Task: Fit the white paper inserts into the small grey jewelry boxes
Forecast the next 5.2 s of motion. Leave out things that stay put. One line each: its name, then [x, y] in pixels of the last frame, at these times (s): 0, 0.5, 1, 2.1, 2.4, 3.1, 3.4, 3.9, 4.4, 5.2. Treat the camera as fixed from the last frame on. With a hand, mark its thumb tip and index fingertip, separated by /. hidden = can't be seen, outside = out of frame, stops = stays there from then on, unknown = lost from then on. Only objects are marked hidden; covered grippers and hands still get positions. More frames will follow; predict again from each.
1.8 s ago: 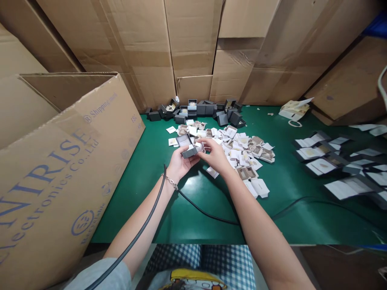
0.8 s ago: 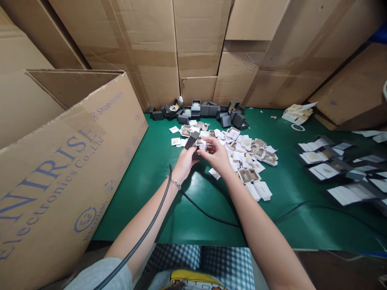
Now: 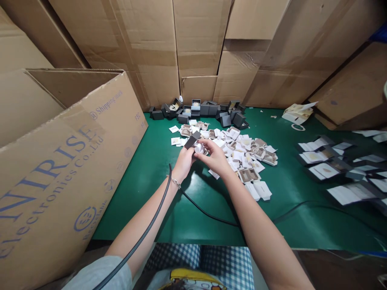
small grey hinged jewelry box: [193, 144] [194, 144] [199, 140] [204, 141] [205, 142] [204, 141] [204, 142] [206, 144] [201, 139] [197, 139]
left hand: [197, 150]/[198, 144] [196, 149]/[196, 146] [200, 146]/[202, 141] [203, 147]/[206, 141] [203, 146]/[206, 141] [199, 145]/[197, 135] [200, 146]/[195, 135] [200, 147]/[197, 136] [195, 143]/[196, 138] [196, 141]/[203, 142]
right hand: [195, 154]/[196, 143] [197, 151]/[197, 143] [199, 148]/[200, 142] [205, 147]/[204, 148] [204, 147]/[202, 148] [203, 146]/[200, 146] [202, 146]/[201, 147] [203, 147]/[201, 150] [199, 147]/[194, 144] [203, 151]/[192, 145]

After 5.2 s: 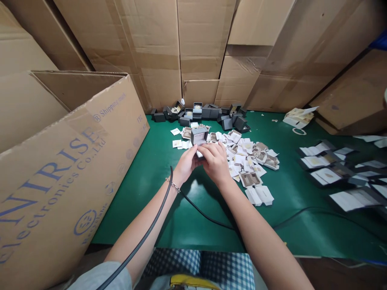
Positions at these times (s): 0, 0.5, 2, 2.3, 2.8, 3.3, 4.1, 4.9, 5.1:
small grey hinged jewelry box: [200, 143] [193, 141] [204, 146] [207, 148] [197, 152] [204, 152] hidden [307, 148] [307, 148]
white paper insert: [200, 151] [195, 144] [203, 150] [206, 151] [199, 165] [204, 166] hidden [303, 149] [303, 149]
left hand: [199, 144]/[205, 145] [192, 142]/[197, 145] [203, 152]/[198, 161] [206, 153]/[199, 164] [200, 153]/[200, 150] [212, 162]/[210, 156] [213, 169]/[216, 171] [215, 177]/[212, 172] [212, 170]/[209, 159]
right hand: [205, 154]/[194, 149] [204, 152]/[206, 143] [205, 149]/[207, 157] [209, 150]/[210, 158] [201, 151]/[201, 148] [210, 153]/[206, 148] unknown

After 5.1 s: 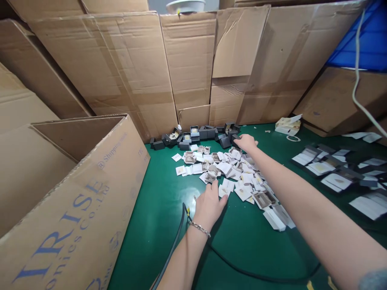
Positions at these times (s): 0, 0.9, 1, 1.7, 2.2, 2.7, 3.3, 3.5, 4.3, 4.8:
small grey hinged jewelry box: [236, 141] [198, 178] [199, 180] [196, 180] [199, 181] [209, 185] [203, 180] [205, 180] [210, 181] [209, 181]
white paper insert: hidden hidden hidden [214, 171] [213, 165] [216, 163] [247, 167] hidden hidden hidden
white folded paper insert: hidden hidden hidden hidden hidden hidden hidden [254, 164] [220, 177] [209, 186]
left hand: [224, 196]/[217, 183] [194, 171]/[189, 167] [193, 172]/[187, 168] [192, 177]/[187, 173] [196, 174]/[196, 170] [207, 175]/[208, 173] [203, 174]/[201, 171] [205, 176]/[204, 171] [208, 173]/[207, 170] [207, 173]/[205, 171]
right hand: [235, 140]/[237, 142] [226, 167]/[223, 169] [225, 172]/[222, 174] [217, 184]/[208, 182] [219, 173]/[215, 171] [226, 170]/[220, 169] [249, 168]/[249, 160] [255, 168]/[251, 164] [225, 171]/[226, 176] [214, 185]/[209, 183]

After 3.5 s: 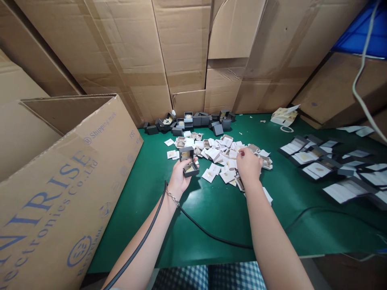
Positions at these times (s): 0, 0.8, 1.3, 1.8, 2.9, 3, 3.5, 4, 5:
small grey hinged jewelry box: [189, 161] [193, 163] [191, 162] [191, 161] [194, 165] [196, 165] [197, 165] [197, 164] [202, 170]
white folded paper insert: [241, 151] [205, 160] [193, 168] [195, 166] [196, 170] [196, 172] [197, 172] [195, 170] [199, 172]
left hand: [191, 159]/[191, 155] [193, 156]/[194, 154] [191, 156]/[192, 154] [193, 156]/[191, 149] [179, 152]/[193, 151] [180, 152]/[194, 152] [184, 153]/[196, 153] [184, 153]/[197, 154] [190, 154]/[204, 158]
right hand: [241, 155]/[238, 152] [209, 155]/[211, 160] [198, 167]/[194, 166] [195, 167]/[200, 168] [200, 170]/[192, 169] [201, 172]/[190, 171] [202, 172]/[192, 170] [197, 171]/[193, 167] [198, 165]/[196, 162]

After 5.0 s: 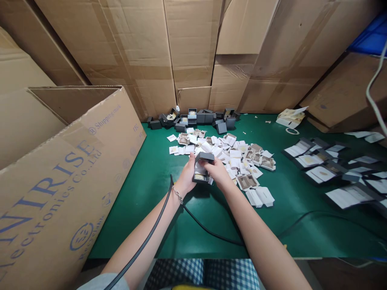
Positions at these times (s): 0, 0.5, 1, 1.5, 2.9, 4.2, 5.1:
small grey hinged jewelry box: [204, 167] [204, 167] [203, 166] [198, 161] stops
left hand: [192, 150]/[206, 155] [194, 151]/[206, 156] [191, 150]/[205, 155] [186, 149]/[198, 150] [186, 148]/[196, 146] [206, 158]/[195, 145] [201, 165]/[197, 148]

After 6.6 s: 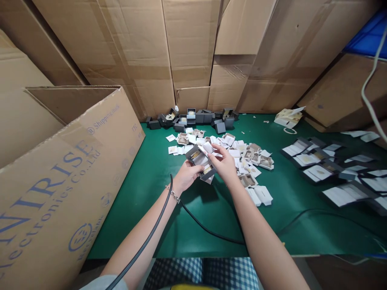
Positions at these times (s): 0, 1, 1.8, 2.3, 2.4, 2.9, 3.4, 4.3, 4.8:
small grey hinged jewelry box: [200, 163] [202, 165] [202, 164] [192, 152] [191, 151] [193, 154] stops
left hand: [206, 167]/[207, 156] [207, 172]/[209, 159] [206, 169]/[207, 156] [197, 158]/[193, 147] [198, 157]/[193, 146] [191, 153]/[193, 147] [191, 151]/[194, 147] [184, 149]/[192, 147] [184, 150]/[192, 149]
right hand: [209, 154]/[209, 145] [208, 160]/[210, 145] [212, 158]/[214, 146] [204, 158]/[207, 147] [204, 158]/[206, 147] [207, 155]/[207, 149] [207, 157]/[205, 151] [200, 162]/[202, 150] [199, 163]/[201, 150]

